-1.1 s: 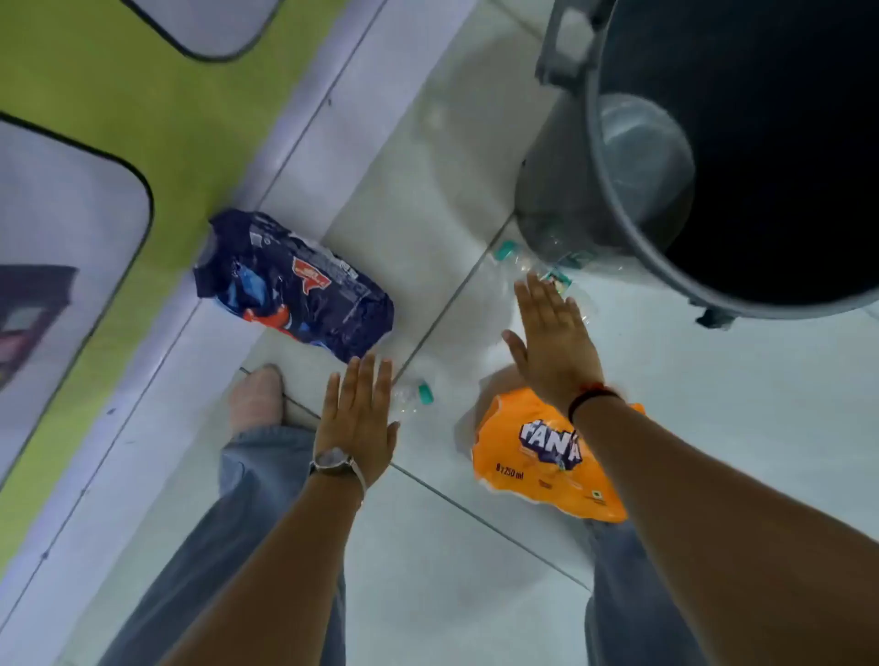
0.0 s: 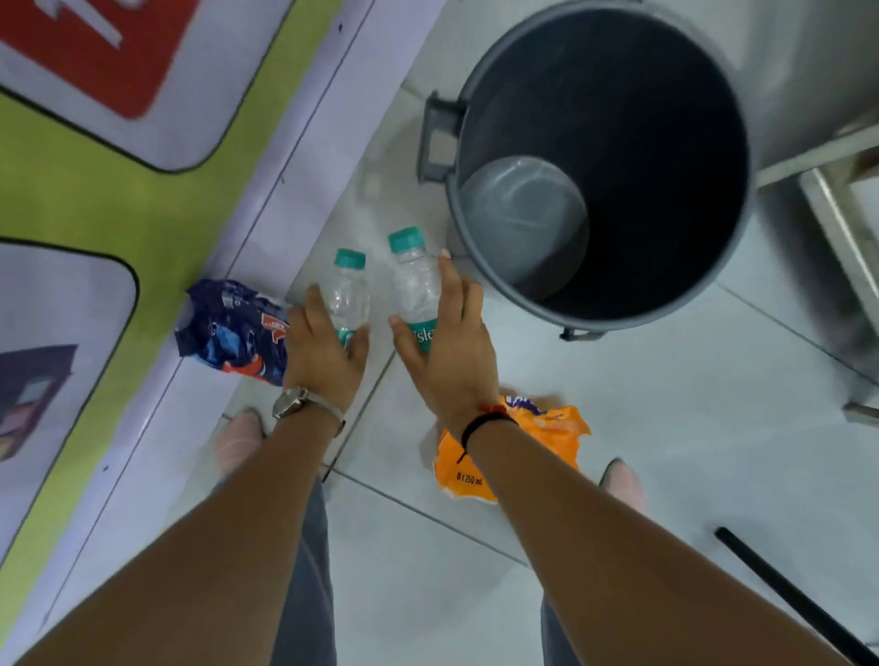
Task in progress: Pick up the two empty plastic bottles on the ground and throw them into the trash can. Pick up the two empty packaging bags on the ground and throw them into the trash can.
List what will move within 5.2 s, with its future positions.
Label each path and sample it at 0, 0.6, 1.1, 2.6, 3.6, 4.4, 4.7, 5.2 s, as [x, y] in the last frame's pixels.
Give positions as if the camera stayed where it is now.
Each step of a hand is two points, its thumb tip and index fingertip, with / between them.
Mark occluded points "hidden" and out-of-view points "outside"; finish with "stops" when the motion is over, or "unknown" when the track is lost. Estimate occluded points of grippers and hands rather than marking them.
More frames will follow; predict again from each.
small clear plastic bottle with teal cap: [347, 305] [506, 27] [505, 204] stops
small clear plastic bottle with teal cap: [418, 298] [618, 206] [539, 260] stops
dark blue Thums Up packaging bag: [244, 331] [244, 331] [244, 331] [293, 321] [316, 317] [379, 278] [377, 282] [265, 332]
orange Fanta packaging bag: [529, 437] [529, 437] [529, 437] [515, 429] [401, 325] [402, 315] [403, 316] [381, 343]
left hand: [359, 320]/[310, 277] [572, 39]/outside [534, 151]/[501, 71] [305, 356]/[325, 315] [357, 406]/[363, 340] [358, 347]/[371, 314] [352, 346]/[370, 315] [305, 379]/[347, 335]
right hand: [391, 312]/[441, 249] [604, 210]/[679, 168] [642, 240]/[688, 199] [490, 448]/[487, 407] [384, 372]/[379, 314] [425, 337]/[426, 311] [435, 339]/[429, 320] [422, 400]/[418, 349]

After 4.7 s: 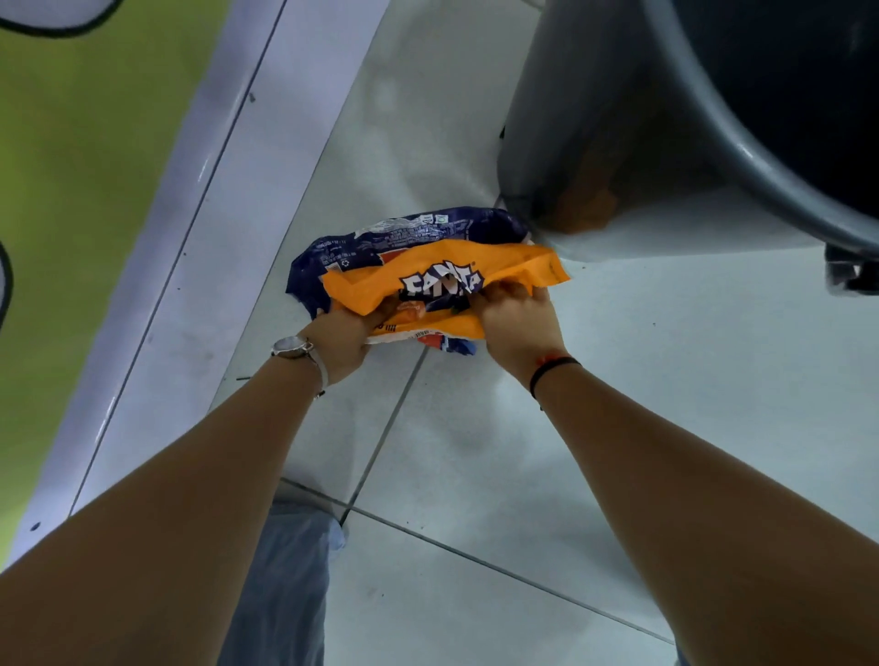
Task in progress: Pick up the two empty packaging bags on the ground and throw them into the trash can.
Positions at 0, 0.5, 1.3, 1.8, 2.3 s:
dark blue Thums Up packaging bag: [401, 236] [174, 315] hidden outside outside
orange Fanta packaging bag: [442, 286] [434, 323] hidden outside outside
left hand: [369, 335]/[391, 289] [294, 396]/[363, 314] unknown
right hand: [487, 319]/[476, 292] [502, 423]/[488, 332] unknown

